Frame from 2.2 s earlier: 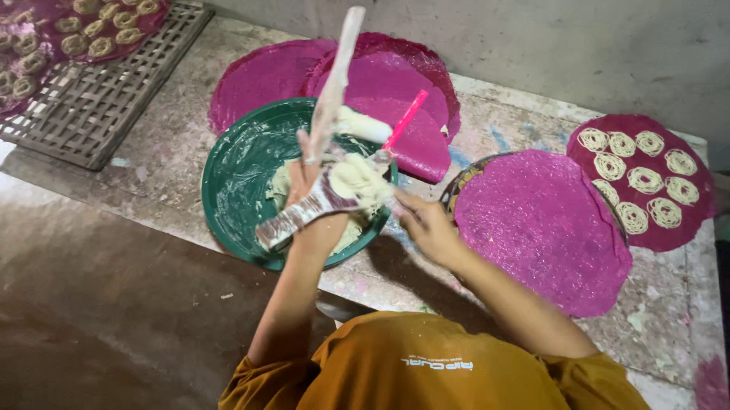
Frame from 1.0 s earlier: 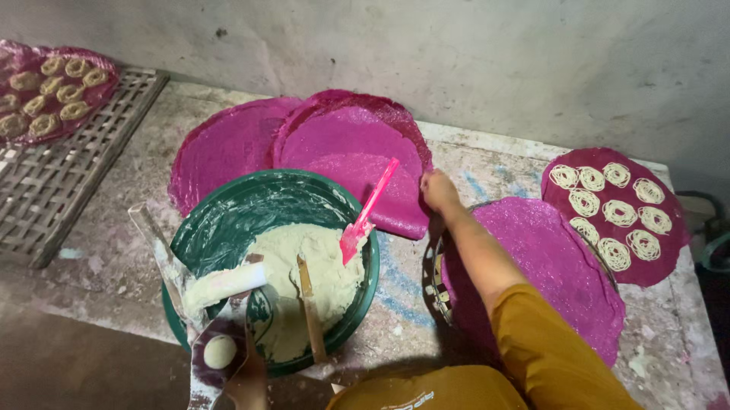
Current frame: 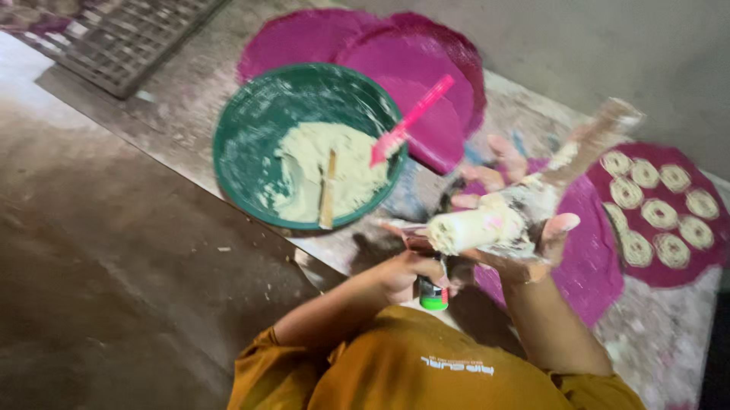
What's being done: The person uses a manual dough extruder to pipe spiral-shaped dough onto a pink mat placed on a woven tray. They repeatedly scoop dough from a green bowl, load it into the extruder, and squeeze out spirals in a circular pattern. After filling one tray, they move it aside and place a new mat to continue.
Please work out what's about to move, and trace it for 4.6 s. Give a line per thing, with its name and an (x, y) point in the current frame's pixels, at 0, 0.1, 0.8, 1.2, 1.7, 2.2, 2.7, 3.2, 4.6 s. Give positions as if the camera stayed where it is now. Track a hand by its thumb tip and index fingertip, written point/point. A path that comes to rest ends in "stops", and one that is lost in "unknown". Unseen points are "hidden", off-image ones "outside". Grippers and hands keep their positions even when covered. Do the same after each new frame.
wooden dough extruder: (485, 228) (535, 252) (571, 262) (553, 265) (523, 251) (528, 246) (535, 236) (546, 228) (513, 182)
left hand: (439, 280)/(461, 259) (476, 291)/(490, 269) (558, 292)/(562, 278) (479, 183)/(527, 158) (461, 176)/(472, 176) (465, 173)/(477, 173) (486, 191)/(494, 223) (475, 251)/(476, 218) (450, 124)/(474, 127)
right hand: (582, 224)/(520, 143) (630, 253)/(553, 178) (641, 300)/(617, 227) (607, 300)/(560, 309) (564, 275)/(543, 314) (571, 271)/(556, 315) (582, 265)/(562, 286) (590, 263)/(561, 281) (553, 205)/(554, 233)

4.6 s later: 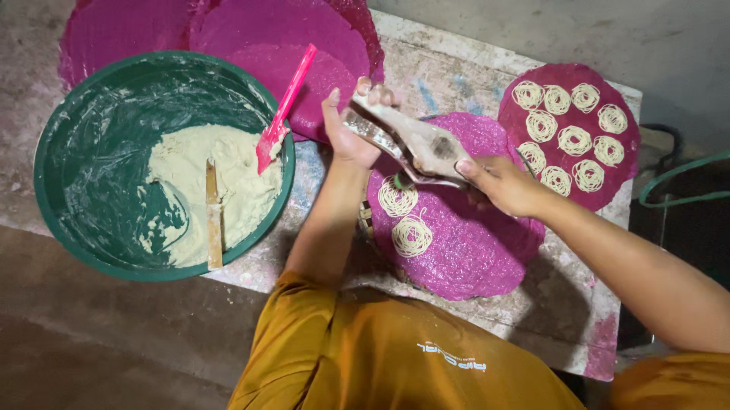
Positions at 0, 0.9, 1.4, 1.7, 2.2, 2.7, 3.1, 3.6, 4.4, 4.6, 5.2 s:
wooden dough extruder: (420, 148) (493, 148) (529, 166) (498, 164) (444, 128) (429, 121) (443, 110) (468, 94) (471, 112) (479, 110) (481, 97)
left hand: (337, 93)/(364, 93) (415, 209)/(419, 208) (402, 222)/(407, 215) (391, 210)/(408, 194) (360, 60)/(384, 75) (359, 61)/(382, 72) (368, 57)/(393, 63) (403, 126)/(402, 120) (416, 45)/(418, 65) (419, 49)/(423, 70) (417, 40)/(436, 45)
right hand: (464, 166)/(472, 191) (537, 198)/(492, 188) (572, 223)/(508, 209) (537, 207)/(491, 218) (482, 143)/(488, 180) (474, 137)/(478, 165) (484, 128)/(490, 148) (501, 121)/(496, 147) (508, 121)/(507, 139) (519, 119)/(531, 149) (520, 111)/(523, 132)

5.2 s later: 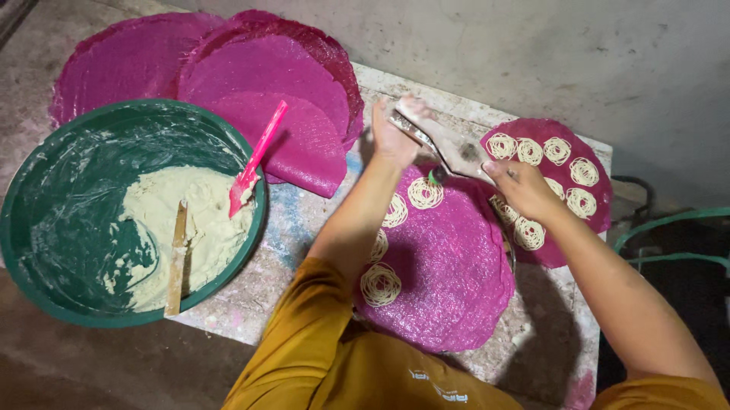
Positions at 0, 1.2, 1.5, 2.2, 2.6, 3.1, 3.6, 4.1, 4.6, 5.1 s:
wooden dough extruder: (451, 150) outside (236, 381) (45, 245) (43, 241) (141, 260) (81, 221) (116, 220) (147, 243) (99, 218)
flat wooden scooping stick: (178, 259) (178, 259) (178, 259) (203, 240) (232, 198) (188, 267) (205, 249) (230, 217) (229, 242) (222, 222)
left hand: (389, 96)/(407, 102) outside/(349, 392) (172, 370)/(193, 338) (89, 250)/(64, 239) (79, 241)/(30, 221) (172, 274)/(175, 238) (113, 236)/(55, 189) (132, 225)/(83, 182) (174, 269)/(165, 235) (115, 232)/(100, 209)
right hand: (488, 166)/(493, 184) outside/(402, 374) outside/(370, 384) (189, 264)/(203, 252) (246, 197)/(253, 189) (185, 299)/(168, 279) (214, 280)/(195, 256) (211, 260)/(210, 238) (219, 279)/(199, 258) (216, 272)/(195, 251)

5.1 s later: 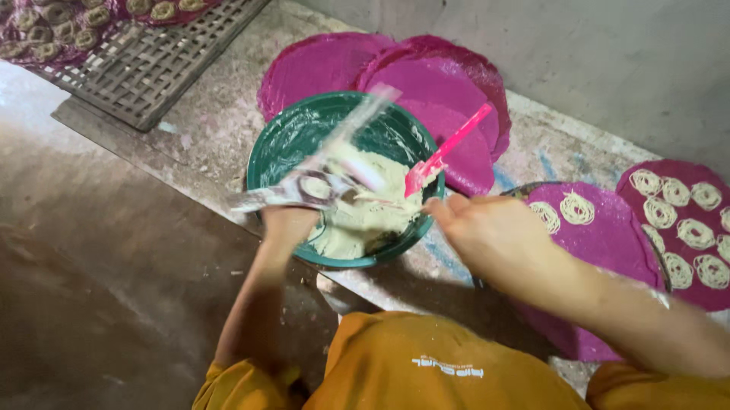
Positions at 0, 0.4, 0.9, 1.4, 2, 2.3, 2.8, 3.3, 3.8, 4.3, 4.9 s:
wooden dough extruder: (319, 180) (421, 194) (540, 306) (635, 311) outside (643, 275) (593, 284) (584, 272) (585, 266) (584, 266) (611, 269)
flat wooden scooping stick: (394, 205) (336, 182) stops
round pink mat: (584, 268) (584, 268) (584, 268) (584, 268) (551, 271) (560, 278) (607, 283) stops
round woven tray: (573, 262) (573, 262) (573, 262) (573, 262) (541, 265) (553, 273) (598, 277) stops
left hand: (329, 193)/(319, 174) (389, 252)/(399, 234) (519, 328)/(517, 298) (628, 346)/(631, 310) (473, 267)/(469, 244) (491, 226)/(481, 206) (528, 207)/(543, 210) (521, 201)/(530, 208) (523, 195)/(539, 200) (510, 285)/(514, 259) (545, 184)/(571, 202)
right hand: (451, 231)/(434, 212) (490, 168)/(487, 93) (626, 354)/(668, 321) (710, 395)/(630, 341) outside/(682, 314) (687, 344)/(624, 307) (645, 310)/(618, 352) (632, 304)/(625, 345) (630, 302)/(618, 331) (632, 307)/(609, 328) (653, 296)/(632, 334)

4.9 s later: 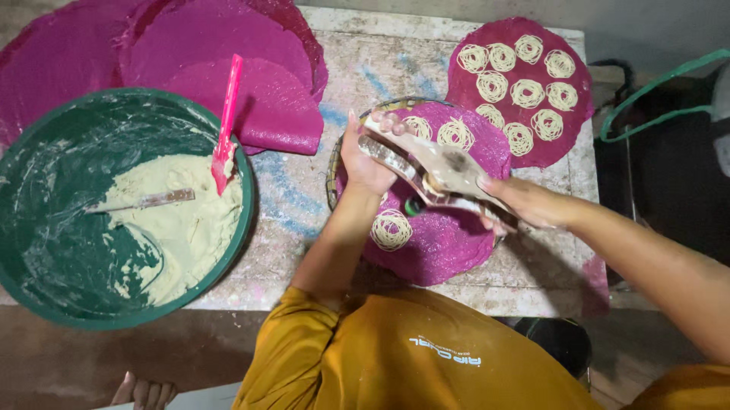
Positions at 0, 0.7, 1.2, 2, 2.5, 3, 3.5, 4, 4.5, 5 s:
wooden dough extruder: (439, 171) (420, 157) (435, 139) (470, 158) (466, 138) (468, 124) (477, 109) (466, 132) (303, 367) (214, 254)
left hand: (347, 109)/(377, 120) (339, 103)/(360, 114) (378, 107)/(406, 130) (385, 82)/(415, 98) (387, 82)/(409, 95) (389, 68)/(411, 82) (422, 105)/(435, 121) (430, 181)/(440, 146) (312, 362)/(332, 331) (174, 307)/(197, 294)
right hand: (483, 179)/(482, 219) (462, 171)/(471, 202) (478, 158)/(485, 184) (514, 165)/(506, 204) (504, 151)/(511, 179) (506, 141)/(513, 162) (509, 136)/(506, 145) (500, 200)/(497, 173) (367, 401)/(380, 359) (240, 208)/(231, 200)

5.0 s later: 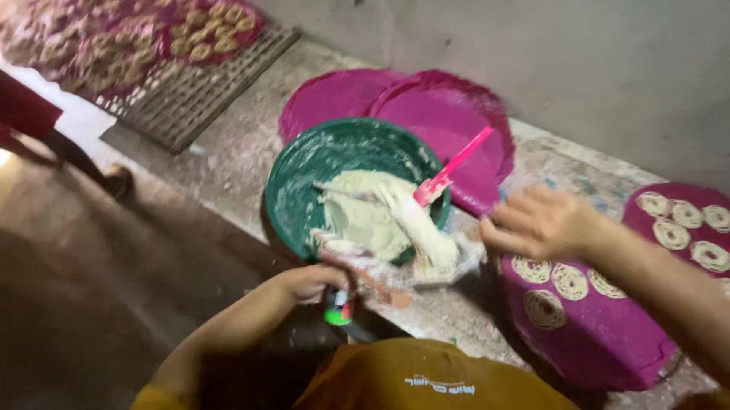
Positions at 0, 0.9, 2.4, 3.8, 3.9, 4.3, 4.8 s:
wooden dough extruder: (394, 262) (305, 195) (295, 201) (366, 220) (372, 231) (368, 215) (360, 212)
flat wooden scooping stick: (348, 194) (366, 167) (353, 212) (386, 221) (389, 237) (387, 226) (382, 226)
left hand: (347, 285)/(363, 286) (317, 219)/(317, 211) (318, 216)/(310, 205) (389, 238)/(386, 211) (394, 250)/(386, 218) (388, 238)/(380, 197) (378, 227)/(370, 193)
right hand: (483, 230)/(487, 220) (389, 185)/(394, 180) (384, 217)/(372, 206) (412, 227)/(405, 221) (409, 249)/(402, 241) (415, 230)/(407, 222) (409, 229)/(401, 219)

